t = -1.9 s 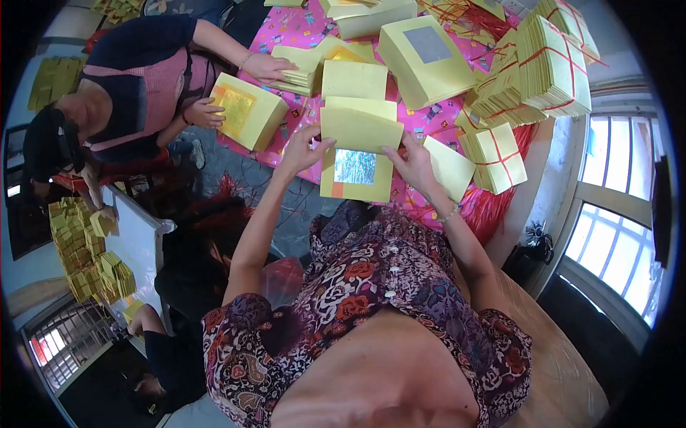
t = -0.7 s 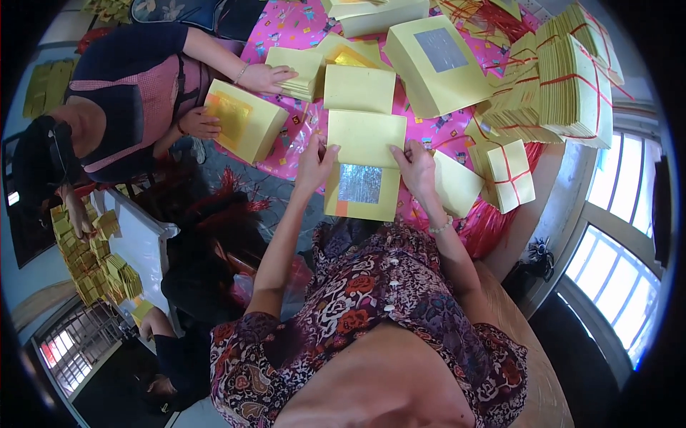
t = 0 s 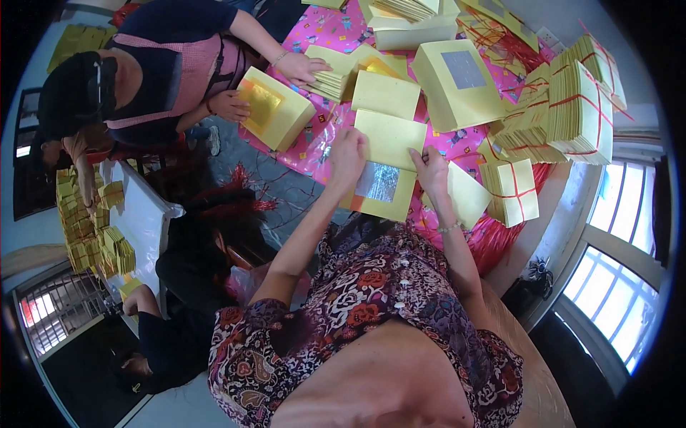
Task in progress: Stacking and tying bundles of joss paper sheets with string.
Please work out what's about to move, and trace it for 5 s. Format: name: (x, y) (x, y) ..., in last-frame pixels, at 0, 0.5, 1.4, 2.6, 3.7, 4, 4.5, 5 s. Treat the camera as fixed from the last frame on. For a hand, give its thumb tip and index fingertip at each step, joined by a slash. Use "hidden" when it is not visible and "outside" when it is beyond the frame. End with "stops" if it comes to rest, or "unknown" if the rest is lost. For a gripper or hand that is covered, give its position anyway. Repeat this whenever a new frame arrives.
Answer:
left hand: (362, 146)/(360, 140) (385, 148)/(370, 136) (392, 160)/(372, 146) (392, 159)/(373, 143) (355, 148)/(361, 145) (357, 147)/(361, 144) (359, 145)/(363, 141) (353, 139)/(347, 128)
right hand: (411, 152)/(421, 160) (410, 144)/(421, 151) (399, 160)/(421, 153) (399, 159)/(420, 145) (399, 157)/(422, 142) (396, 156)/(420, 142) (388, 155)/(433, 131) (387, 160)/(397, 143)

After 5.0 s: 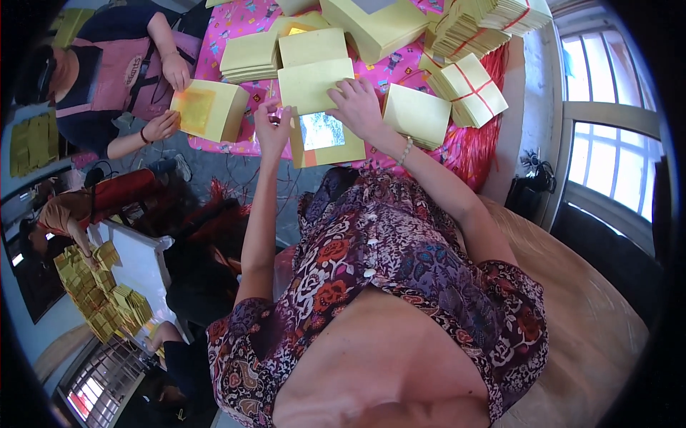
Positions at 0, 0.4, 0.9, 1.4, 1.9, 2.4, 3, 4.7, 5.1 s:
yellow joss paper sheets with silver foil: (316, 86) (316, 84) (403, 92) (413, 111) (411, 113) (409, 116) (410, 112) stops
yellow joss paper sheets with silver foil: (323, 131) (323, 131) (323, 131) (323, 131) (323, 131) (323, 131) (323, 131) (309, 111) (310, 111)
left hand: (287, 107)/(277, 100) (287, 96)/(277, 91) (367, 100)/(362, 83) (381, 120)/(370, 104) (379, 121)/(369, 107) (378, 121)/(370, 106) (384, 118)/(385, 106) (307, 147)/(307, 148) (307, 145)/(307, 146)
right hand: (330, 113)/(331, 92) (329, 107)/(332, 86) (425, 113)/(430, 110) (431, 130)/(438, 129) (428, 133)/(436, 132) (427, 134)/(436, 129) (436, 129)/(443, 125) (352, 144)/(356, 138) (350, 142)/(356, 136)

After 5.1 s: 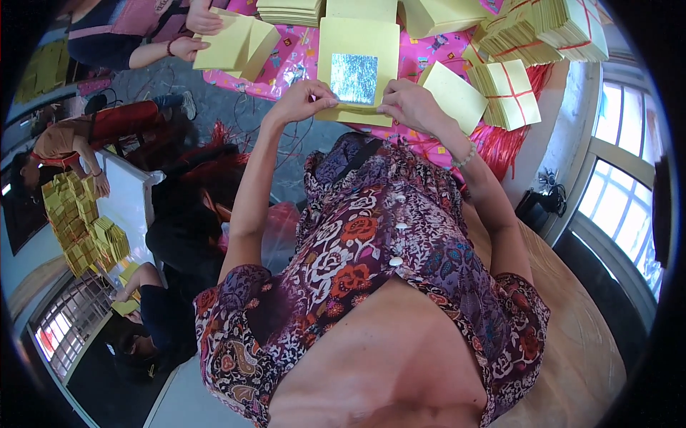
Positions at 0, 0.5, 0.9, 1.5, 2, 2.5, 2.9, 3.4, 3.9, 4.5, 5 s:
yellow joss paper sheets with silver foil: (357, 66) (358, 66) (360, 67) (363, 59) (365, 57) (367, 68) (367, 72) (366, 68) (366, 64) (368, 55) (367, 54)
left hand: (335, 102)/(334, 103) (336, 103)/(335, 104) (338, 111)/(335, 96) (333, 73)/(331, 64) (335, 72)/(323, 74) (337, 82)/(326, 89) (335, 84)/(328, 86) (333, 81)/(327, 83) (335, 73)/(319, 73) (345, 71)/(350, 61) (363, 73)/(351, 56)
right hand: (382, 110)/(388, 106) (384, 110)/(389, 106) (386, 102)/(394, 99) (397, 103)/(395, 80) (397, 74)/(405, 78) (397, 89)/(409, 97) (400, 91)/(411, 101) (400, 85)/(410, 96) (398, 78)/(409, 89) (397, 68)/(407, 78) (390, 70)/(411, 69)

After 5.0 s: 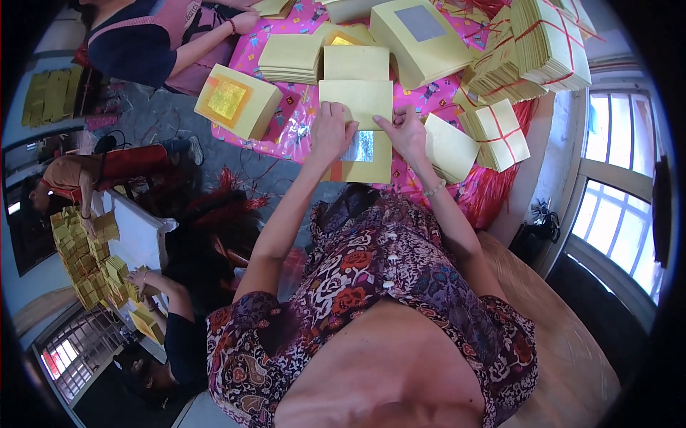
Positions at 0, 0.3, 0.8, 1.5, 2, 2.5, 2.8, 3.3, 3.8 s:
left hand: (354, 123)/(342, 109) (356, 126)/(342, 111) (360, 131)/(341, 113) (362, 129)/(344, 112) (361, 127)/(344, 110) (333, 126)/(329, 116) (328, 124)/(330, 116) (328, 127)/(331, 119) (321, 116)/(314, 107)
right hand: (378, 119)/(397, 115) (375, 125)/(397, 120) (379, 129)/(394, 122) (381, 128)/(392, 118) (366, 128)/(375, 110) (368, 130)/(373, 110) (368, 130)/(373, 111) (380, 130)/(384, 113) (377, 130)/(380, 108)

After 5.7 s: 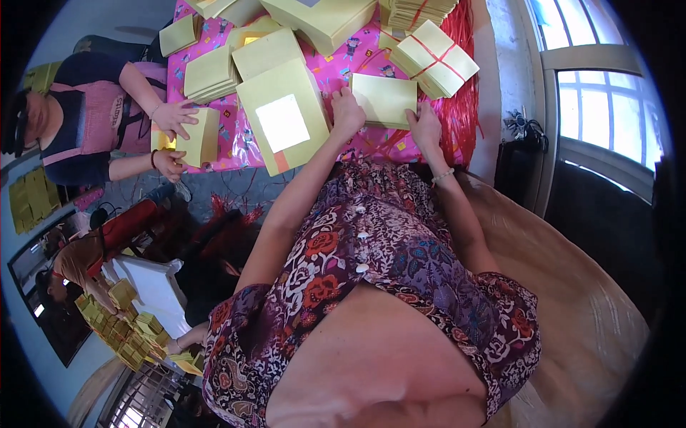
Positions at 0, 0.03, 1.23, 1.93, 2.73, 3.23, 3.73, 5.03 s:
yellow joss paper sheets with silver foil: (384, 98) (384, 98) (384, 92) (367, 97) stops
yellow joss paper sheets with silver foil: (282, 113) (282, 113) (282, 113) (282, 113) (282, 113) (282, 113) (282, 113) (267, 121)
left hand: (357, 107)/(346, 92) (357, 108)/(347, 92) (359, 99)/(349, 76) (302, 165)/(292, 143) (302, 164)/(284, 139) (302, 165)/(287, 141) (297, 166)/(292, 144) (289, 151)/(291, 148)
right hand: (408, 112)/(418, 108) (408, 112)/(419, 108) (421, 103)/(428, 100) (337, 150)/(325, 127) (284, 73)/(284, 54) (285, 73)/(284, 58) (339, 154)/(327, 129) (328, 135)/(334, 128)

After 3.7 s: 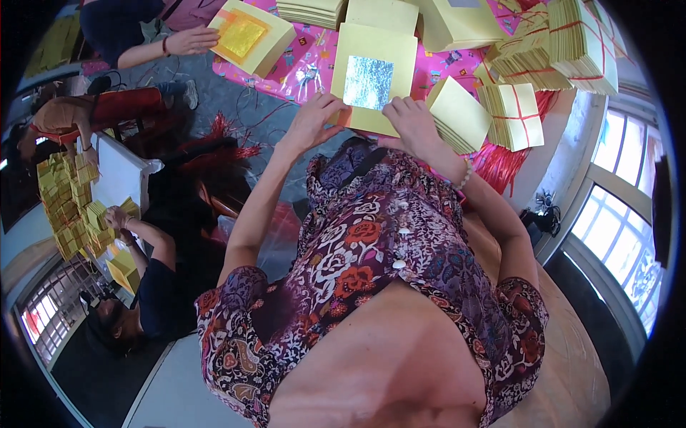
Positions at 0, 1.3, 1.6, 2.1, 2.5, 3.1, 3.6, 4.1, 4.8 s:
yellow joss paper sheets with silver foil: (372, 77) (374, 75) (374, 74) (374, 75) (377, 60) stops
left hand: (339, 127)/(347, 106) (340, 110)/(342, 109) (342, 115)/(341, 109) (334, 97)/(340, 82) (343, 80)/(339, 69) (345, 78)/(333, 63) (344, 79)/(330, 58) (345, 78)/(335, 60) (344, 75)/(337, 58)
right hand: (384, 139)/(387, 111) (385, 116)/(392, 114) (386, 113)/(391, 110) (395, 135)/(393, 105) (396, 94)/(402, 83) (399, 88)/(409, 89) (398, 90)/(408, 95) (398, 88)/(409, 95) (398, 82)/(408, 91)

